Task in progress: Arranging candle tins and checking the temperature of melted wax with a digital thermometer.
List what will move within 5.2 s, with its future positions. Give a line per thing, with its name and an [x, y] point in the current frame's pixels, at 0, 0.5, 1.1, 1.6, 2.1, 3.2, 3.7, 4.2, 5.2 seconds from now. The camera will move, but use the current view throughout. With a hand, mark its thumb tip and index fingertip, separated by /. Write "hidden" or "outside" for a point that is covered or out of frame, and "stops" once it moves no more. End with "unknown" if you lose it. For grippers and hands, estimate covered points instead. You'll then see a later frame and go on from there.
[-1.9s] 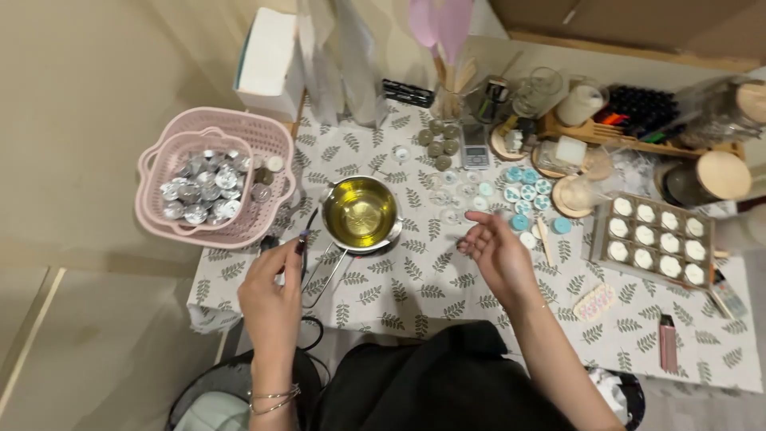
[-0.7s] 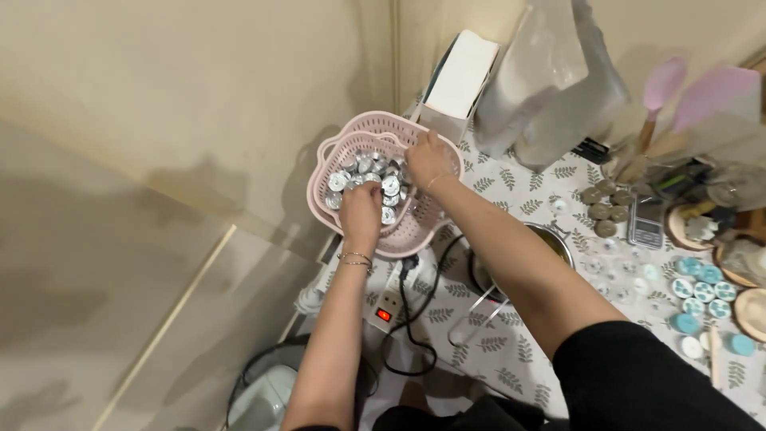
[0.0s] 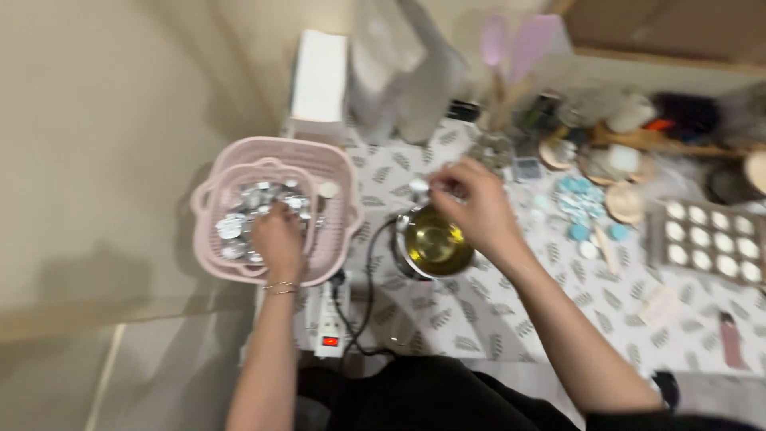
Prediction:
small silver candle tin: [379, 252] [494, 310] [525, 263] [515, 262] [506, 265] stops
small silver candle tin: [420, 187] [548, 281] [541, 265] [537, 264] [523, 268] stops
small silver candle tin: hidden hidden hidden hidden hidden hidden [231, 235] [279, 339] [501, 286]
small silver candle tin: hidden hidden hidden hidden hidden hidden [284, 209] [325, 192] [535, 287]
left hand: [291, 219]/[289, 211] [539, 298]/[528, 277] [544, 262]/[542, 256] [532, 268]/[518, 254] [600, 315]/[583, 280] [247, 251]/[237, 234] [241, 243]/[216, 233] [266, 367]/[262, 324] [526, 294]/[516, 276]
right hand: [434, 193]/[435, 184] [561, 282]/[561, 280] [561, 275]/[560, 264] [557, 272]/[561, 255] [569, 284]/[566, 272] [309, 227]/[296, 218] [301, 229]/[289, 214] [341, 206]/[322, 185] [548, 296]/[560, 286]

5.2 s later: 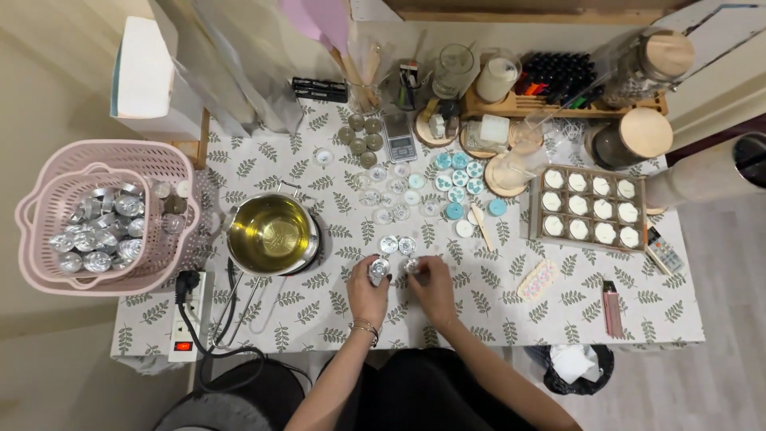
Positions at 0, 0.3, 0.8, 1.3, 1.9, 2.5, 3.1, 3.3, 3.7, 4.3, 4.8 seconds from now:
small silver candle tin: hidden hidden hidden hidden [104, 215] [345, 242] [420, 255] [421, 252] [422, 252] [418, 253] [415, 255]
small silver candle tin: hidden hidden hidden hidden hidden [104, 233] [51, 245] [160, 253] [358, 267] [356, 245] [362, 237]
left hand: [386, 277]/[376, 259] [394, 278]/[379, 254] [193, 397]/[188, 365] [60, 278]/[47, 267] [73, 257]/[60, 244] [106, 242]/[79, 228] [47, 259]/[23, 260] [168, 319]/[157, 307] [359, 276]/[357, 269] [364, 267]/[352, 243] [365, 269]/[357, 240]
right hand: [410, 276]/[420, 265] [409, 276]/[422, 259] [370, 265]/[379, 242] [86, 242]/[87, 238] [109, 232]/[110, 225] [331, 260]/[339, 249] [412, 261]/[430, 238] [412, 260]/[426, 235] [418, 265]/[424, 237] [418, 265]/[415, 244] [416, 274]/[422, 251]

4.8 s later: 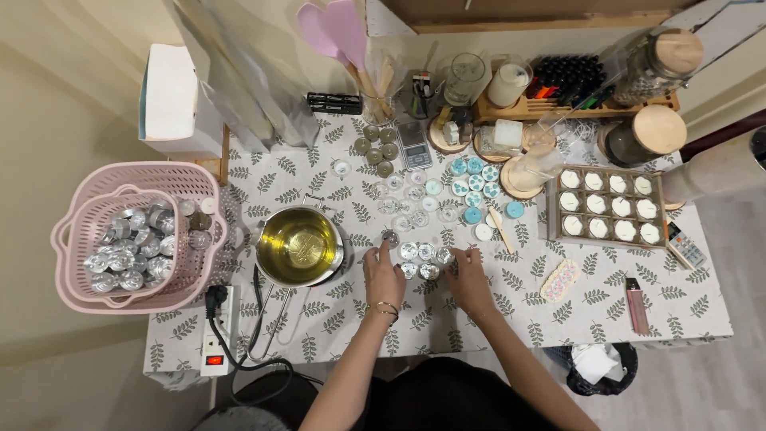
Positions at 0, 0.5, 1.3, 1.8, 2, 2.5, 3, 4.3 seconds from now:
small silver candle tin: [389, 238] [387, 237] [395, 256] stops
small silver candle tin: hidden hidden hidden hidden hidden [96, 254] [117, 335] [443, 295]
left hand: [395, 270]/[386, 241] [399, 268]/[394, 240] [413, 334]/[406, 304] [121, 284]/[105, 271] [144, 253]/[124, 237] [108, 249]/[103, 248] [122, 341]/[135, 325] [118, 243]/[120, 245]
right hand: [447, 273]/[452, 250] [445, 272]/[452, 249] [451, 273]/[453, 272] [446, 280]/[453, 274] [428, 281]/[432, 274] [321, 282]/[321, 266] [86, 378]/[50, 337] [428, 307]/[446, 285]

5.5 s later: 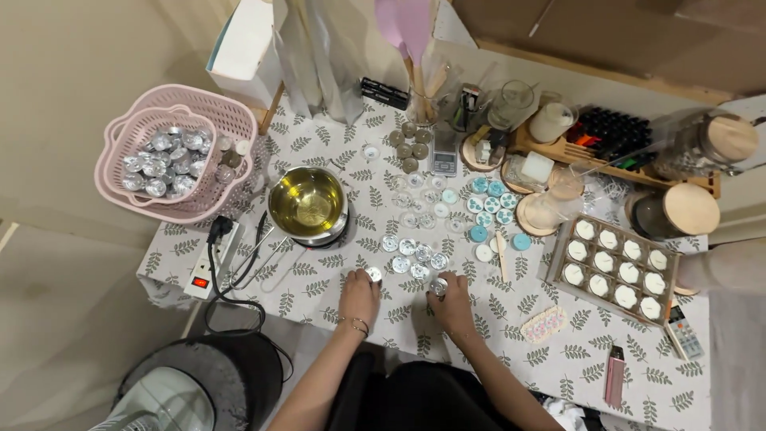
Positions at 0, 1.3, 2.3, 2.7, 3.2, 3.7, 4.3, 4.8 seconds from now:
small silver candle tin: [438, 286] [432, 272] [428, 280] stops
small silver candle tin: [373, 274] [380, 269] [393, 258] [385, 264] stops
steel wax melting pot with wire handle: [306, 202] [306, 202] [306, 202] [306, 202] [306, 202] [303, 205] [218, 184] [217, 184]
small round electric hot plate: hidden hidden hidden hidden hidden [316, 243] [308, 216] [311, 205]
left hand: [378, 284]/[366, 278] [389, 279]/[367, 251] [404, 273]/[380, 236] [329, 318]/[310, 316] [263, 278]/[232, 248] [272, 266]/[255, 277] [197, 266]/[182, 285] [195, 268]/[180, 289]
right hand: [430, 294]/[440, 276] [444, 273]/[450, 256] [435, 266]/[427, 249] [383, 288]/[387, 270] [344, 244]/[343, 230] [343, 245]/[345, 230] [344, 232]/[340, 218] [348, 215]/[342, 203]

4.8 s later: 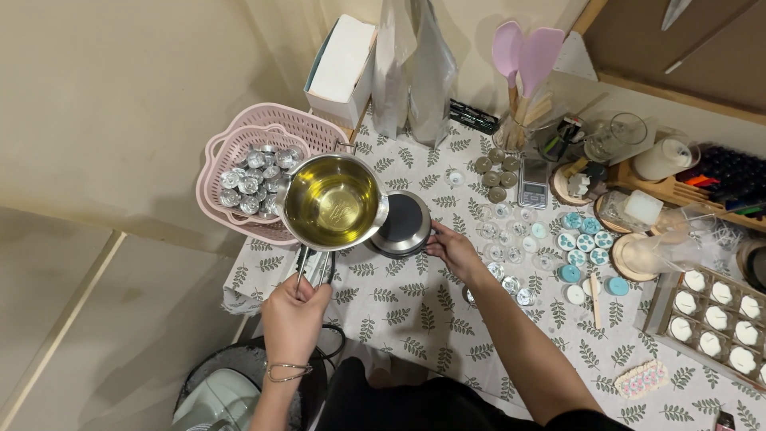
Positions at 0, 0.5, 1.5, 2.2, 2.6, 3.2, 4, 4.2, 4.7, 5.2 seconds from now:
steel wax melting pot with wire handle: [334, 201] [335, 204] [347, 203] [352, 204] [361, 201] [376, 214] [402, 213] [407, 213] [415, 206] [415, 206]
left hand: [325, 288]/[312, 308] [328, 292]/[316, 311] [338, 290]/[325, 309] [342, 290]/[327, 310] [349, 287]/[336, 305] [366, 293]/[356, 311] [393, 279]/[381, 293] [408, 292]/[372, 273] [486, 330]/[460, 291] [557, 301]/[543, 263]
right hand: [438, 237]/[429, 223] [422, 265]/[428, 230] [410, 268]/[427, 234] [411, 266]/[430, 232] [406, 266]/[429, 233] [418, 277]/[438, 241] [528, 334]/[525, 318] [549, 338]/[548, 324] [694, 261]/[702, 254] [710, 264]/[709, 260]

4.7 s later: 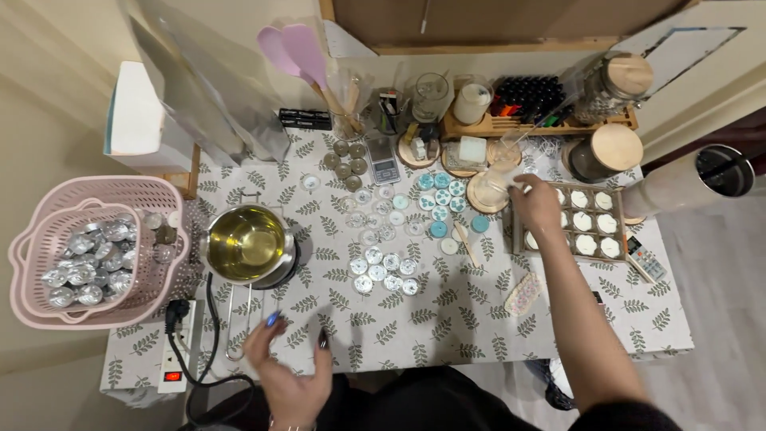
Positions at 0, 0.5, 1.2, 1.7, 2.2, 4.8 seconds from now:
left hand: [319, 341]/[270, 319] [361, 290]/[330, 263] [372, 292]/[348, 262] [371, 284]/[368, 271] [372, 303]/[333, 267] unknown
right hand: [511, 189]/[517, 180] [521, 188]/[521, 184] [547, 138]/[548, 135] [552, 189]/[550, 176] [398, 365]/[376, 313] unknown

